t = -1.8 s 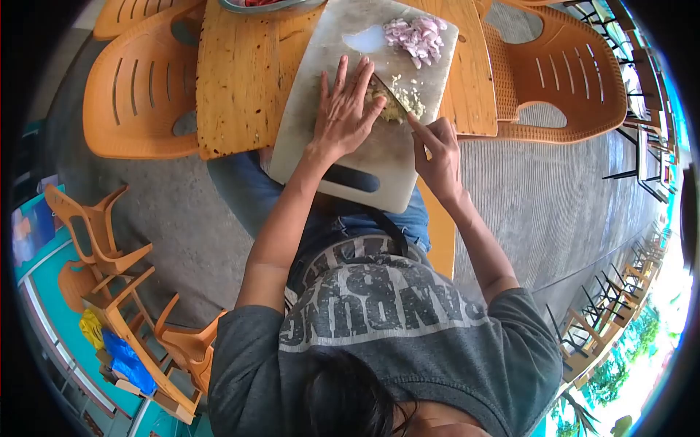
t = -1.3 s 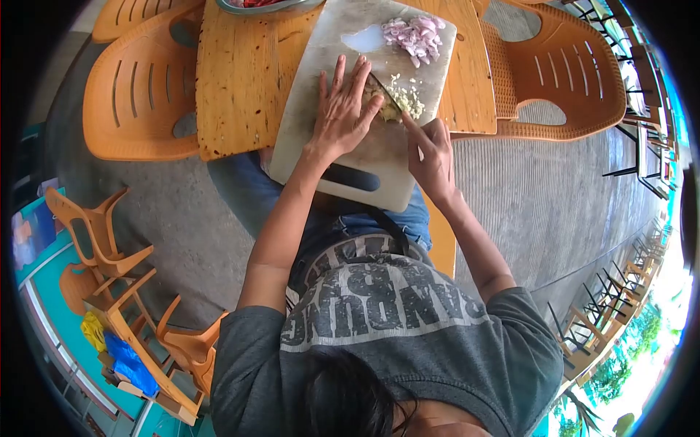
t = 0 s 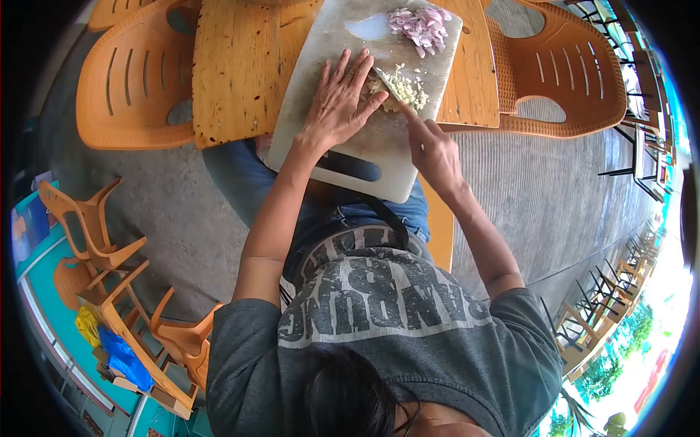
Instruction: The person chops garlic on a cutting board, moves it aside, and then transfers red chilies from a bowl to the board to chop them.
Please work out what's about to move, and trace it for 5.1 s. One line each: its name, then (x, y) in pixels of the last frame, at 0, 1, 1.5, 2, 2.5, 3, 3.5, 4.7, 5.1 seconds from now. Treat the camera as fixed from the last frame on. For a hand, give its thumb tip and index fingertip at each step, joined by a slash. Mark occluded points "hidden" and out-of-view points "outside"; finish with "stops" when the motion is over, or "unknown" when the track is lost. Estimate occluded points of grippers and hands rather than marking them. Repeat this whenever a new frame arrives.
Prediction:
right hand: (411, 132)/(401, 105) (421, 129)/(418, 102) (425, 139)/(424, 110) (419, 136)/(416, 107) (423, 130)/(421, 107) (429, 127)/(423, 104) (424, 124)/(416, 103) (415, 125)/(405, 105) (423, 123)/(412, 106)

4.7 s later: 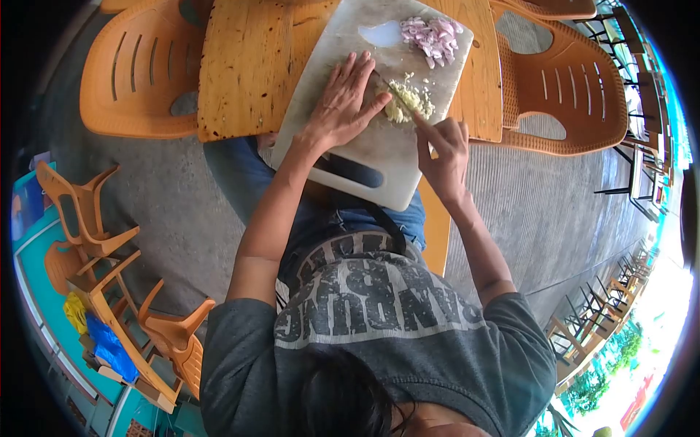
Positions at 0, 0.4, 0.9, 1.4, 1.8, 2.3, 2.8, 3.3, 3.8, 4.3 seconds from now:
small kitchen knife: (405, 104) (407, 102) (414, 94) (418, 96) (410, 105) (402, 108) (410, 101) (412, 96) (404, 99) (401, 100)
right hand: (420, 135)/(412, 114) (428, 133)/(419, 115) (434, 122)/(425, 104) (439, 122)/(429, 104) (430, 135)/(421, 113) (418, 140)/(409, 118) (431, 129)/(420, 107) (434, 120)/(422, 102) (424, 125)/(411, 104) (421, 133)/(410, 110)

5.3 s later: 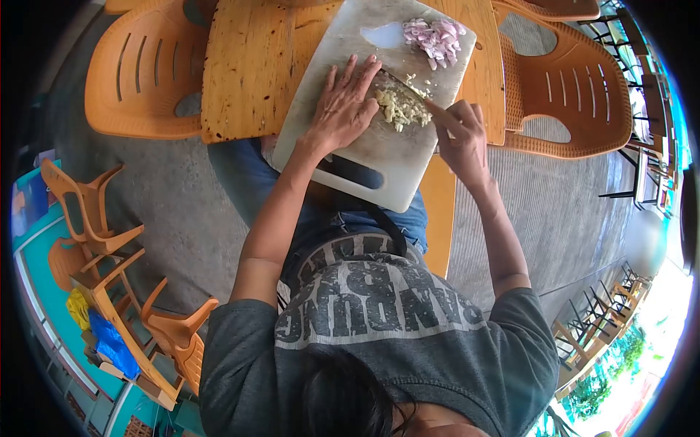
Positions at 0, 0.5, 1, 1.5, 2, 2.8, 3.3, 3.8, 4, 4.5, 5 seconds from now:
small kitchen knife: (418, 97) (415, 101) (411, 101) (409, 99) (406, 104) (403, 112) (406, 103) (409, 100) (412, 97) (420, 94) (406, 108)
left hand: (372, 101)/(376, 61) (369, 101)/(376, 61) (364, 101)/(375, 61) (360, 100)/(374, 59) (349, 115)/(361, 74) (352, 113)/(362, 72) (355, 116)/(361, 74) (360, 111)/(363, 67) unknown
right hand: (438, 121)/(426, 102) (436, 128)/(422, 106) (432, 127)/(420, 108) (427, 128)/(417, 103) (431, 128)/(416, 108) (423, 137)/(410, 116) (430, 128)/(415, 109) (435, 118)/(420, 101) (435, 117)/(420, 99) (443, 115)/(430, 97) (428, 136)/(416, 116)

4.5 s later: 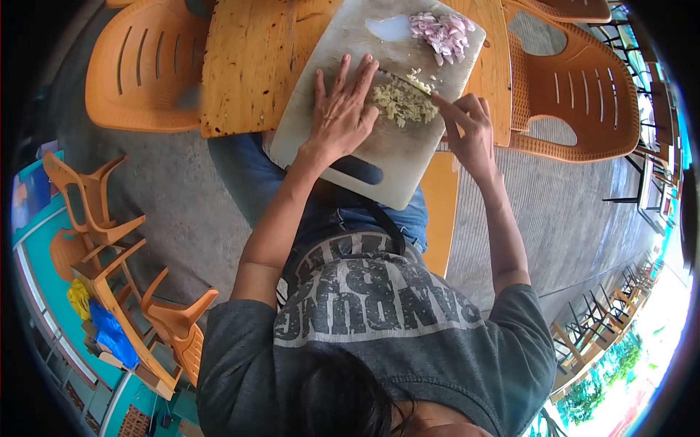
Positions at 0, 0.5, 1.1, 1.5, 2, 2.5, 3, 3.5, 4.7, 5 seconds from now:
small kitchen knife: (423, 92) (409, 106) (400, 107) (399, 109) (394, 114) (389, 115) (390, 113) (387, 111) (381, 115) (380, 114)
left hand: (369, 105)/(371, 60) (358, 110)/(372, 66) (355, 109)/(368, 65) (353, 108)/(368, 63) (348, 110)/(366, 67) (346, 107)/(365, 67) (344, 102)/(360, 66) (344, 102)/(358, 65) (339, 104)/(352, 69) (334, 103)/(350, 70)
right hand: (447, 114)/(433, 96) (430, 136)/(418, 114) (417, 139)/(406, 118) (417, 140)/(406, 119) (411, 147)/(402, 126) (406, 147)/(396, 128) (405, 138)/(394, 121) (401, 143)/(391, 122) (398, 147)/(387, 126) (398, 148)/(387, 126)

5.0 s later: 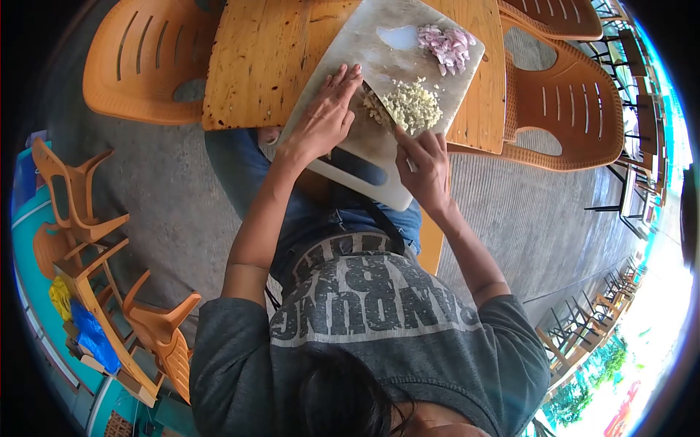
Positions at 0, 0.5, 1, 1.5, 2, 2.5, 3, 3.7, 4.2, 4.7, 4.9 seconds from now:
small kitchen knife: (388, 117) (384, 118) (383, 117) (400, 113) (415, 119) (399, 120) (401, 118) (393, 124) (411, 124) (411, 136) (418, 118)
left hand: (344, 103)/(363, 73) (343, 105)/(362, 74) (339, 104)/(357, 72) (343, 98)/(356, 59) (335, 89)/(333, 58) (330, 85)/(326, 53) (340, 89)/(336, 57) (332, 79)/(326, 50) (347, 85)/(345, 57) (336, 85)/(334, 58) unknown
right hand: (403, 151)/(395, 129) (397, 150)/(388, 128) (398, 149)/(389, 126) (420, 145)/(415, 121) (431, 150)/(429, 129) (424, 146)/(415, 127) (419, 149)/(411, 128) (416, 153)/(405, 134) (431, 155)/(425, 136) (435, 160)/(425, 146) (442, 142)/(434, 126)

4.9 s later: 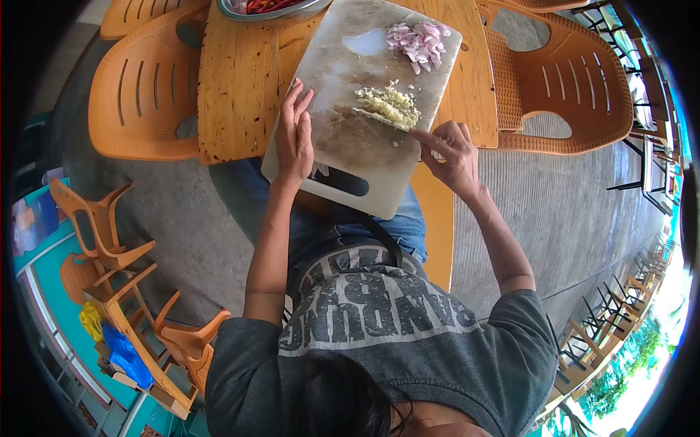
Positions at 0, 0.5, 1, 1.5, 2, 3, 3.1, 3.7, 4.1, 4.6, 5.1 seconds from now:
small kitchen knife: (397, 126) (399, 142) (402, 128) (382, 75) (400, 80) (414, 92) (401, 102) (359, 136) (378, 130) (384, 121) (398, 118)
right hand: (427, 146)/(413, 133) (436, 153)/(417, 143) (437, 131)/(421, 120) (416, 76)/(398, 67) (432, 91)/(417, 78) (441, 115)/(431, 98) (435, 125)/(425, 107) (376, 165)/(371, 143) (388, 159)/(388, 139) (397, 152)/(400, 128) (412, 139)/(410, 126)

